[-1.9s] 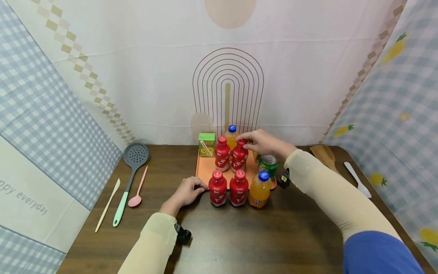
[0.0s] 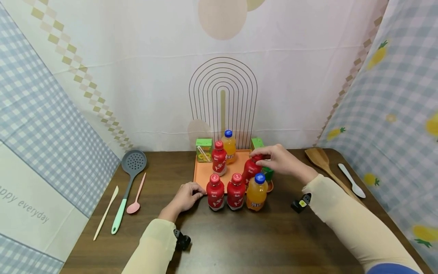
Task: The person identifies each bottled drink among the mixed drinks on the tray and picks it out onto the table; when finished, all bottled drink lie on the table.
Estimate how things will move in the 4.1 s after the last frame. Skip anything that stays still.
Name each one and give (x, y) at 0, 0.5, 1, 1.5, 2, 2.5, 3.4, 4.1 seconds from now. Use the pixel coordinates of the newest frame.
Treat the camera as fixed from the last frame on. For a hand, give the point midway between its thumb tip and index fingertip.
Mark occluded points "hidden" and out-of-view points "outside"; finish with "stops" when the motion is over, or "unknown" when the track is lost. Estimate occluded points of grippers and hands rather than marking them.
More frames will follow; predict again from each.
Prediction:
red drink bottle: (252, 169) (257, 170) (261, 167) (269, 167) (285, 185) (274, 207) (253, 213) (223, 218)
right hand: (254, 160) (261, 162) (268, 157) (278, 154) (290, 172) (279, 192) (256, 202) (222, 207)

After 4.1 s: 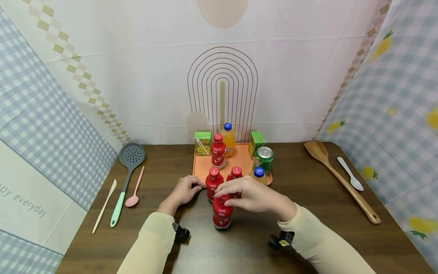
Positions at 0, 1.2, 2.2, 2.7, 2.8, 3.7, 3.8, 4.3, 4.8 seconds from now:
red drink bottle: (222, 212) (214, 209) stops
right hand: (222, 201) (212, 200) (212, 199) (213, 199) (213, 199) (229, 170) (231, 164) (231, 141) (221, 140)

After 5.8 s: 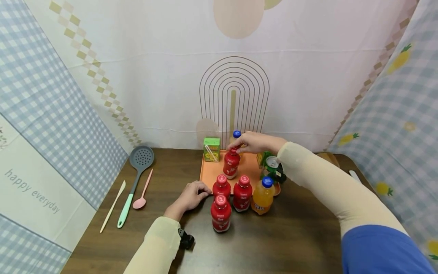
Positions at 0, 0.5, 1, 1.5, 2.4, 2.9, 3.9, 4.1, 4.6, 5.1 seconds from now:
red drink bottle: (231, 163) (234, 164) (235, 165) (241, 166) (256, 168) (260, 170) (276, 174) (281, 176) (290, 183) (290, 200)
right hand: (233, 152) (238, 153) (238, 156) (245, 155) (260, 156) (265, 158) (278, 164) (284, 165) (293, 170) (295, 186)

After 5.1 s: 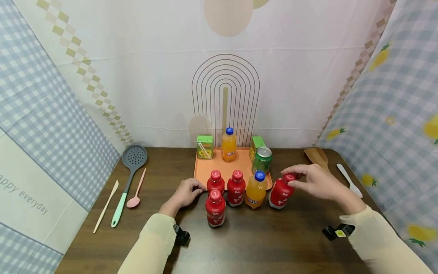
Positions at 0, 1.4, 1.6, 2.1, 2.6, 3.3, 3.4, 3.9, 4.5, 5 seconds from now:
red drink bottle: (281, 192) (246, 213) (242, 212) (239, 212) stops
right hand: (286, 179) (247, 202) (244, 201) (240, 201) (238, 199) (238, 198) (238, 198) (238, 198) (242, 193) (249, 180)

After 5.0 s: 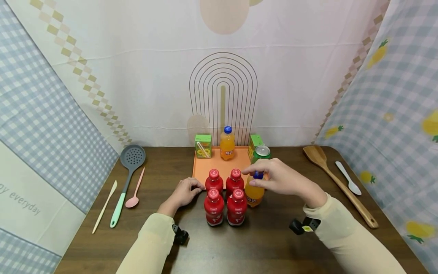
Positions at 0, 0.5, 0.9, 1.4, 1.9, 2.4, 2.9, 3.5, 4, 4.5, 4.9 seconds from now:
orange soda bottle with blue cap: (227, 144) (227, 144) (227, 144) (227, 144) (227, 144) (228, 145) (229, 148) (233, 153) (238, 157) (239, 158) (240, 160)
right hand: (247, 179) (250, 164) (244, 149) (234, 135) (228, 133) (228, 132) (229, 135) (233, 141) (238, 146) (238, 147) (239, 149)

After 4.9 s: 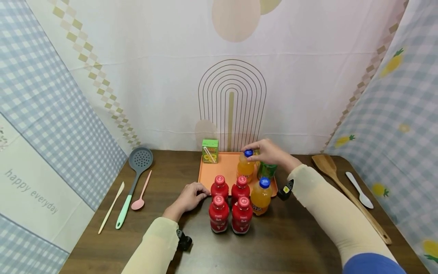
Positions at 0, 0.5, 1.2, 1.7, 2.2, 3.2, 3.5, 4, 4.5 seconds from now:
orange soda bottle with blue cap: (246, 167) (249, 166) (263, 166) (275, 170) (287, 183) (282, 213) (273, 218) (266, 220) (266, 218)
right hand: (245, 155) (250, 154) (267, 152) (279, 157) (292, 167) (286, 198) (278, 204) (268, 208) (267, 206)

